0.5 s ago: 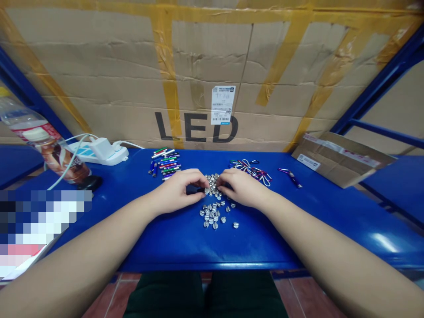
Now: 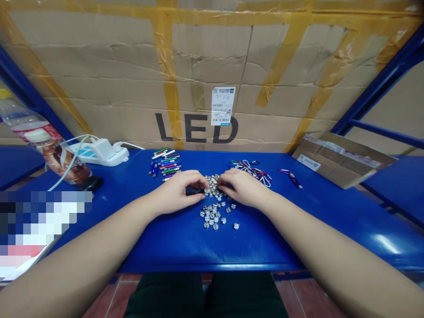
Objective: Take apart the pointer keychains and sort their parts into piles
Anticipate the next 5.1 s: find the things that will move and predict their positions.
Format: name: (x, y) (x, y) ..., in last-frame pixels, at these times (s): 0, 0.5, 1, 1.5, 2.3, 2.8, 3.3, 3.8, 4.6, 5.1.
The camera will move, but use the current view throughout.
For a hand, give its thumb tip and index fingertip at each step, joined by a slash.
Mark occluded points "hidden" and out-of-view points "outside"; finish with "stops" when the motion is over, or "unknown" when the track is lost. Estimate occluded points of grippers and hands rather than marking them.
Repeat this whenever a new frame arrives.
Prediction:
small silver button cell: hidden hidden hidden hidden hidden (260, 250) (255, 241) (208, 190) hidden hidden
right hand: (221, 186)/(220, 188) (214, 193)/(215, 195) (213, 195)/(209, 198) (234, 189)/(229, 193) (248, 191)/(237, 194) (270, 276)/(260, 255) (262, 245)/(256, 249) (210, 192)/(207, 194) (234, 177)/(228, 177) (230, 186)/(228, 189)

